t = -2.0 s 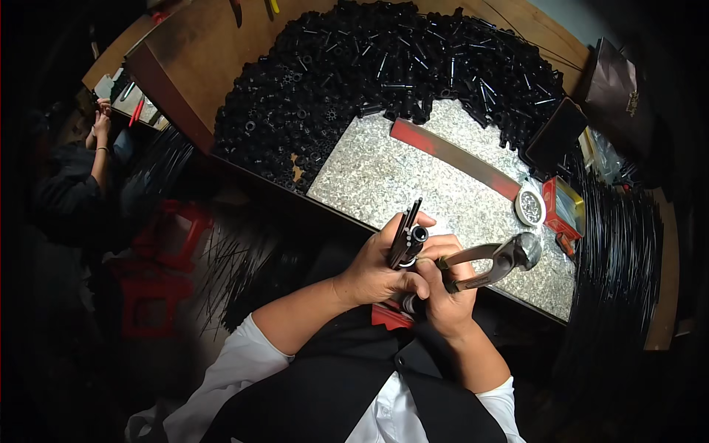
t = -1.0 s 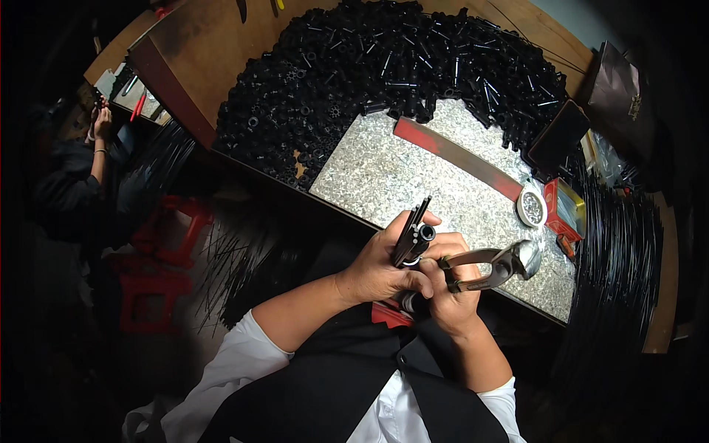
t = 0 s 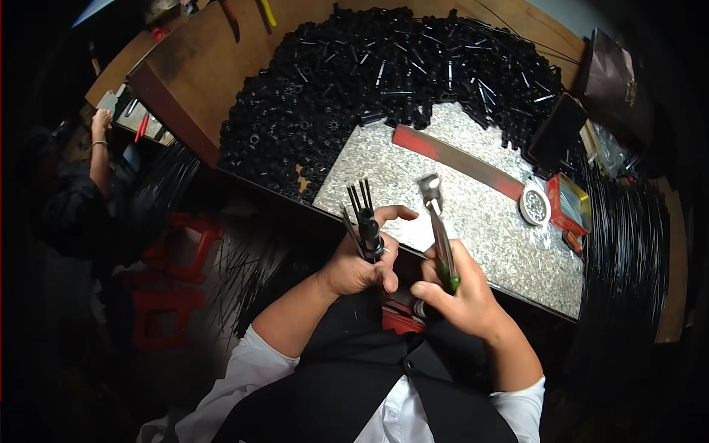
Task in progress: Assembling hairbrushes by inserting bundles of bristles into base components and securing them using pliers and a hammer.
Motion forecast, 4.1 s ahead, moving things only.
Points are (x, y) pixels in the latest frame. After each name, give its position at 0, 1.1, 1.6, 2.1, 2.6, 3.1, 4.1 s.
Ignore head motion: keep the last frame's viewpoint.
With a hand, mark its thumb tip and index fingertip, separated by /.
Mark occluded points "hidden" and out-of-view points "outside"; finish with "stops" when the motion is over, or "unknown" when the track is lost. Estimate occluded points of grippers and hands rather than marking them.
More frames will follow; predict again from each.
green-handled pincer pliers: (440, 235) (452, 276) (440, 279) (438, 295) (482, 246) (489, 245) (489, 245)
bundle of thin black rods: (366, 230) (385, 238) (379, 240) (380, 251) (318, 204) (439, 286) (428, 280)
left hand: (391, 287)/(407, 213) (411, 299)/(426, 253) (415, 301)/(423, 249) (419, 297)/(418, 274) (266, 194)/(366, 178) (284, 177)/(355, 175) (472, 251)/(491, 197)
right hand: (419, 291)/(428, 258) (479, 282)/(464, 251) (472, 301)/(458, 258) (479, 313)/(463, 273) (483, 282)/(504, 238) (480, 333)/(491, 259) (395, 315)/(410, 310)

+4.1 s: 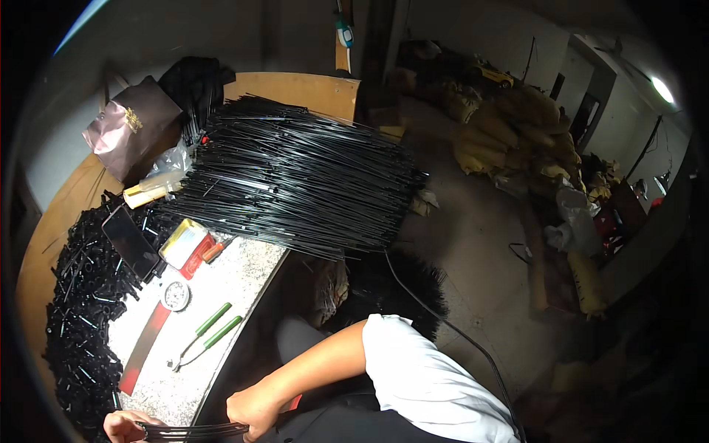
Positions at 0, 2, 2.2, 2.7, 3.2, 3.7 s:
bundle of thin black rods: (194, 432) (156, 379) (157, 386) (158, 389) (155, 395) (153, 403)
left hand: (136, 441)/(118, 414) (130, 426)/(122, 423) (123, 429)/(117, 425) (120, 393)/(108, 377) (127, 398)/(112, 382) (129, 399)/(119, 385)
right hand: (250, 437)/(250, 423) (139, 364)/(141, 360) (142, 373)/(142, 364) (146, 380)/(145, 371) (143, 387)/(144, 378) (149, 396)/(145, 393)

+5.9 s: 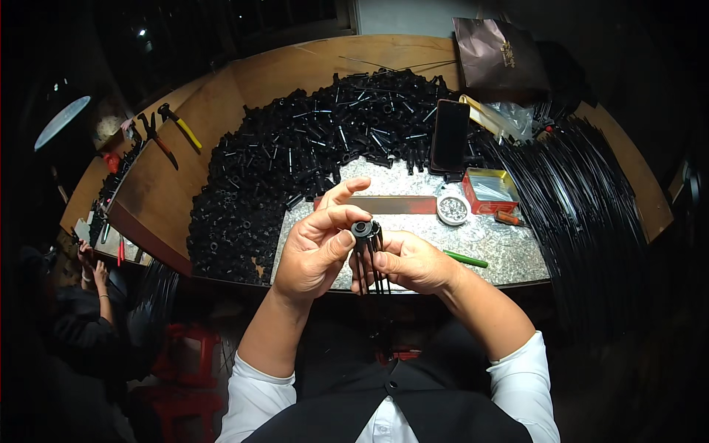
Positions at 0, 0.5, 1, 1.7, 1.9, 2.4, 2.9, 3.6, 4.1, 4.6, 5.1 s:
green-handled pincer pliers: (456, 257) (456, 257) (456, 257) (456, 257) (456, 257) (456, 257) (421, 257) (406, 261) (397, 270) (396, 285) (396, 334)
bundle of thin black rods: (371, 266) (364, 282) (359, 250) (353, 270) (350, 270) (333, 278) (339, 280) (344, 293) (353, 295) (350, 296) (356, 314)
small black plastic ring cap: (362, 228) (362, 251) (341, 230) (342, 258) (344, 261) (327, 264) (332, 271) (340, 287) (349, 290) (346, 292) (353, 311)
thin silver binding wire: hidden hidden (353, 217) (357, 257) (354, 250) (338, 256) (344, 264) (352, 279) (360, 290) (357, 291) hidden
left hand: (351, 236)/(368, 218) (346, 258)/(365, 240) (355, 250)/(337, 209) (348, 271)/(356, 251) (364, 264)/(348, 246) (338, 257)/(325, 233) (352, 262)/(350, 265) (373, 295)/(351, 269) (387, 304)/(356, 269) (387, 297)/(366, 281) (384, 339)/(369, 318)
right hand: (381, 254)/(355, 263) (369, 284)/(349, 284) (349, 264)/(362, 263) (347, 287)/(362, 283) (348, 273)/(353, 267) (371, 294)/(384, 286) (440, 277)/(453, 264) (440, 286)/(450, 273) (433, 262)/(442, 249) (439, 279)/(448, 274) (435, 376)/(423, 361)

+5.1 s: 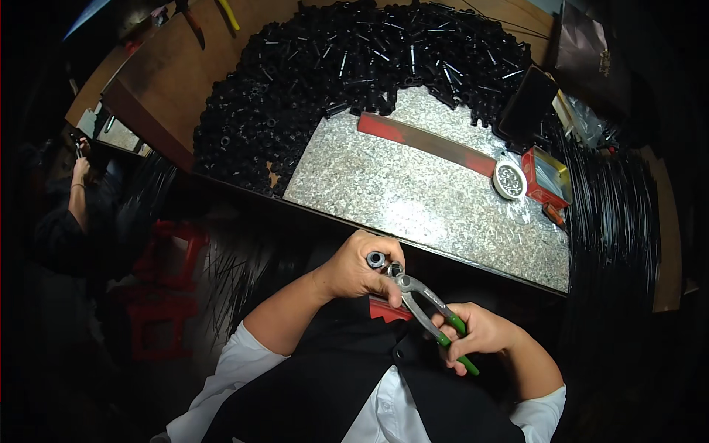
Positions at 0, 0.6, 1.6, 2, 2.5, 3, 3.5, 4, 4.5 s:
green-handled pincer pliers: (430, 310) (429, 297) (427, 277) (509, 196) (478, 164) (497, 154) (490, 181) (462, 266) (444, 276)
left hand: (403, 304)/(392, 273) (404, 309)/(404, 272) (410, 297)/(410, 243) (409, 296)/(404, 232) (410, 300)/(402, 233) (407, 292)/(399, 229) (417, 293)/(402, 222) (424, 307)/(408, 221) (424, 297)/(409, 223)
right hand: (444, 362)/(434, 339) (446, 350)/(440, 330) (446, 295)/(451, 282) (519, 218)/(523, 213) (506, 179)/(505, 175) (512, 177)/(515, 169) (466, 204)/(465, 208) (404, 264)/(406, 258) (396, 281)/(403, 258)

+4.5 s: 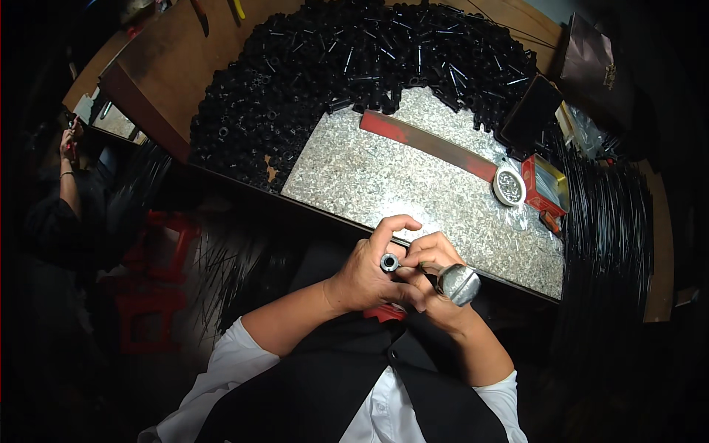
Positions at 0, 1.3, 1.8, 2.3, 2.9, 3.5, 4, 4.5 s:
green-handled pincer pliers: (449, 281) (410, 294) (414, 264) (419, 270) (424, 271) (432, 282) (418, 291) (453, 233)
bundle of thin black rods: (390, 266) (378, 269) (335, 240) (358, 250) (368, 256) (364, 256) (367, 261) (160, 223)
small black plastic ring cap: (389, 261) (377, 266) (333, 235) (356, 245) (367, 252) (363, 251) (366, 256) hidden
left hand: (426, 300)/(414, 225) (414, 307)/(406, 233) (362, 286)/(363, 195) (403, 293)/(387, 211) (415, 294)/(393, 210) (407, 303)/(396, 211) (407, 286)/(401, 228) unknown
right hand: (397, 283)/(406, 260) (398, 276)/(406, 262) (449, 293)/(436, 244) (444, 283)/(440, 240) (464, 283)/(455, 245) (467, 299)/(454, 258) (451, 314)/(440, 268) (458, 264)/(475, 213)

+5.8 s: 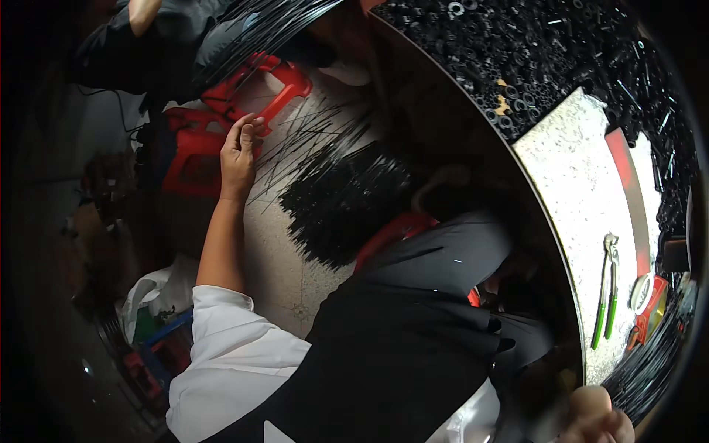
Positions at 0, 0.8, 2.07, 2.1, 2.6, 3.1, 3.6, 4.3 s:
left hand: (248, 124)/(254, 114) (418, 152)/(424, 132) (453, 208)/(460, 179) (454, 208)/(461, 179) (473, 224)/(484, 197) (496, 263)/(519, 239) unknown
right hand: outside/(587, 441) (613, 437)/(614, 436) (628, 423)/(625, 429) (628, 424)/(626, 430) unknown

